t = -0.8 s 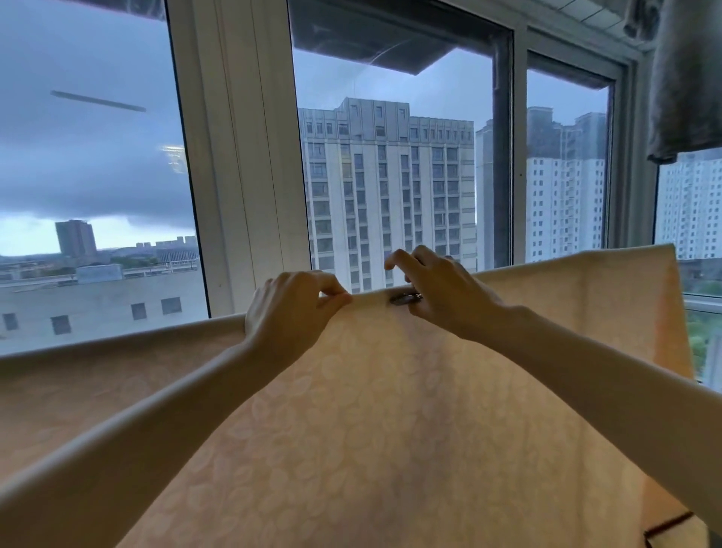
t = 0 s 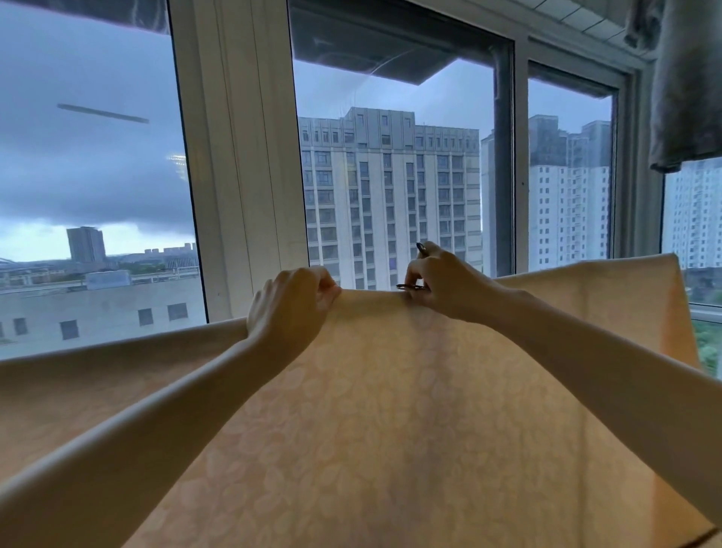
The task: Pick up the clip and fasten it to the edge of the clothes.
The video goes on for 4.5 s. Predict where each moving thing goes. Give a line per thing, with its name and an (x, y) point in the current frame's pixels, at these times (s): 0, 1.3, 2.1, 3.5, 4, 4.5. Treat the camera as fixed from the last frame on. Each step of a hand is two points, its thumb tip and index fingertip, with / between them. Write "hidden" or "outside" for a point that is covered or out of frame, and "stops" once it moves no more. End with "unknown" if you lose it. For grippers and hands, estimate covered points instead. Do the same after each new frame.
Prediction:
metal clothes clip: (416, 282) (554, 333) (597, 298) (662, 271) (666, 248) (643, 247)
left hand: (335, 281)/(333, 281) (466, 298)/(475, 284) (504, 299)/(527, 273) (612, 263)/(595, 265) (614, 263)/(601, 272) (613, 264)/(604, 272)
right hand: (406, 294)/(408, 284) (533, 346)/(531, 299) (573, 291)/(578, 262) (655, 261)/(646, 237) (672, 260)/(658, 223) (647, 249)/(629, 221)

